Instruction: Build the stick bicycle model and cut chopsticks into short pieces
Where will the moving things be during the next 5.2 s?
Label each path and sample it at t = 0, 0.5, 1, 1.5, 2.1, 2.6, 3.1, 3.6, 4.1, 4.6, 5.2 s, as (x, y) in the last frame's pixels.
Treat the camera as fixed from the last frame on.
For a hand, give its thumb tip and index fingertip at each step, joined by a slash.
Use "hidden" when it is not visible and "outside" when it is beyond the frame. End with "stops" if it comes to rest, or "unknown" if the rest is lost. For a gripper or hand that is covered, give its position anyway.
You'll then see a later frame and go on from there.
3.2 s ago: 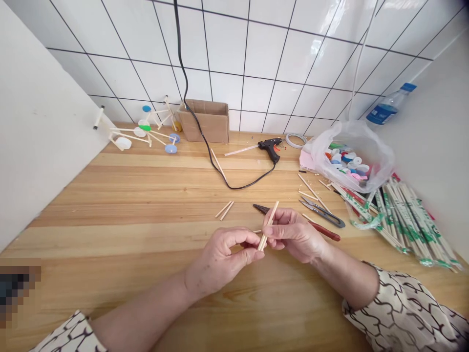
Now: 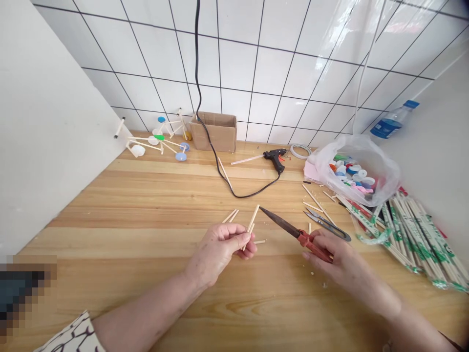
red-handled pliers: (303, 238) (290, 242) (280, 249) (280, 252) (277, 260) (279, 264) (281, 262) (285, 273) (283, 282) (285, 284) (286, 287)
pair of wooden chopstick pieces: (251, 227) (249, 226) (260, 239) (262, 245) (262, 250) (261, 253) (260, 252) (264, 263) (264, 269) (264, 272) (264, 275)
left hand: (255, 236)/(256, 244) (254, 231)/(254, 240) (262, 247)/(261, 259) (263, 252)/(260, 270) (263, 257)/(257, 274) (262, 259)/(256, 274) (262, 259)/(256, 274) (268, 272)/(264, 281) (267, 281)/(262, 284) (264, 284)/(262, 290) (264, 284)/(263, 290)
right hand: (306, 250)/(313, 260) (305, 267)/(290, 254) (303, 278)/(286, 249) (304, 282)/(286, 255) (294, 288)/(282, 250) (296, 286)/(288, 280) (309, 289)/(284, 273) (318, 306)/(297, 297) (325, 322)/(308, 311) (325, 327)/(312, 314) (326, 329)/(313, 313)

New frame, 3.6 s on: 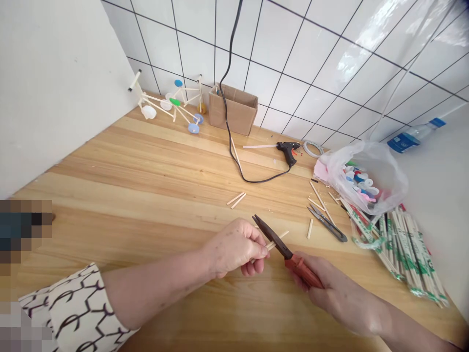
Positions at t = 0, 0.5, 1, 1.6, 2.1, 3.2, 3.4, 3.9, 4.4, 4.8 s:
red-handled pliers: (291, 258) (289, 264) (289, 267) (290, 269) (301, 236) (289, 219) stops
pair of wooden chopstick pieces: (270, 246) (268, 252) (267, 254) (267, 258) (271, 236) (262, 226) (259, 230) (263, 232) stops
left hand: (273, 255)/(268, 262) (270, 263)/(265, 265) (266, 266)/(263, 270) (265, 265)/(264, 270) (277, 243)/(273, 254) (262, 220)/(269, 223) (261, 225)/(270, 226) (264, 231)/(271, 228) (265, 233)/(264, 241) (265, 235)/(261, 241)
right hand: (313, 292)/(293, 282) (319, 306)/(305, 295) (318, 310)/(307, 297) (319, 312)/(309, 297) (301, 253)/(300, 245) (266, 231)/(261, 234) (264, 234)/(258, 237) (262, 228)/(266, 232) (267, 225)/(269, 229) (270, 222)/(271, 229)

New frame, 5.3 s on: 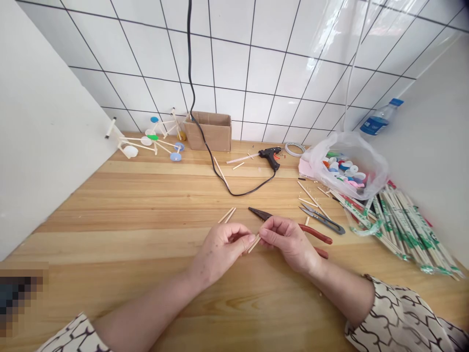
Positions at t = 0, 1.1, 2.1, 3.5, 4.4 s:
pair of wooden chopstick pieces: (254, 244) (248, 247) (243, 247) (243, 246) (247, 246)
short chopstick offcut: (238, 165) (238, 165) (244, 167) (232, 218) (229, 222)
left hand: (257, 237)/(254, 250) (242, 247)/(245, 256) (241, 170)/(240, 171) (231, 219)/(229, 222) (243, 248)/(245, 257)
right hand: (259, 232)/(264, 238) (254, 245)/(250, 251) (252, 245)/(251, 249) (254, 242)/(252, 248) (254, 247)/(251, 253)

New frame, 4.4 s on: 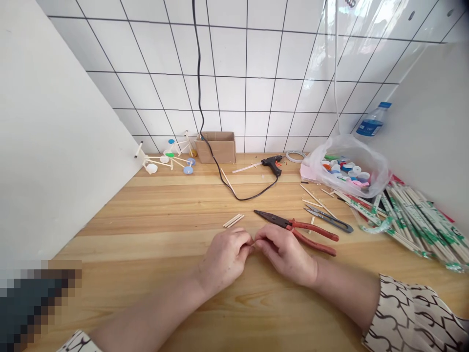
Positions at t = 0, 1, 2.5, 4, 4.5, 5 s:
left hand: (249, 246)/(252, 254) (249, 249)/(257, 256) (250, 245)/(255, 250) (231, 223)/(229, 226) (248, 236)/(251, 241) (249, 245)/(252, 254)

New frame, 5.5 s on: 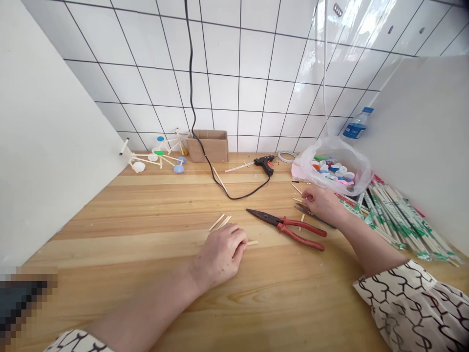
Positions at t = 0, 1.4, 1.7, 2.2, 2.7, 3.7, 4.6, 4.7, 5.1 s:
short wooden stick: (301, 201) (213, 217) (215, 218) (216, 219) (217, 220) hidden hidden hidden hidden
thin short wooden stick: (251, 242) (240, 245) stops
left hand: (243, 242)/(244, 250) (217, 215)/(214, 219) (217, 218)/(216, 221) (219, 217)/(217, 221) (219, 219)/(219, 219) (218, 231)/(228, 214) (220, 218)/(216, 221) stops
right hand: (307, 200)/(302, 200) (250, 251)/(247, 256) (251, 255)/(246, 260) stops

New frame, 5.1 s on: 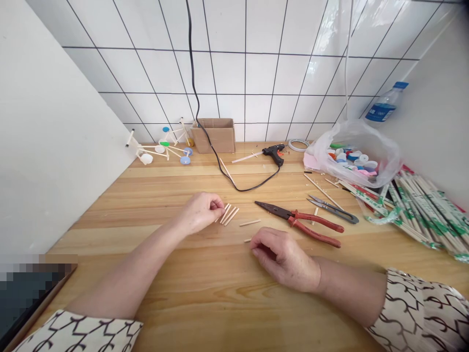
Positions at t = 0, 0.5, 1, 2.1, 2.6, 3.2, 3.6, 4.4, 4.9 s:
thin short wooden stick: (248, 241) (254, 240) (253, 238) (249, 220) stops
short wooden stick: (219, 214) (222, 206) (225, 200) (282, 267) (272, 254) (268, 244) (270, 245) (274, 240) (269, 231)
left hand: (226, 212)/(224, 215) (220, 208)/(218, 215) (226, 201)/(225, 205) (287, 255)/(288, 262) (277, 249)/(274, 255) (272, 240)/(268, 247) (274, 243)/(268, 247) (267, 237)/(262, 246) (257, 229)/(254, 239)
right hand: (259, 251)/(253, 256) (270, 228)/(263, 224) (259, 235)/(254, 231) (322, 211)/(314, 215) (317, 209)/(316, 218) (282, 262)/(285, 258) (282, 256)/(285, 267) (287, 241)/(289, 252) (300, 231)/(320, 253)

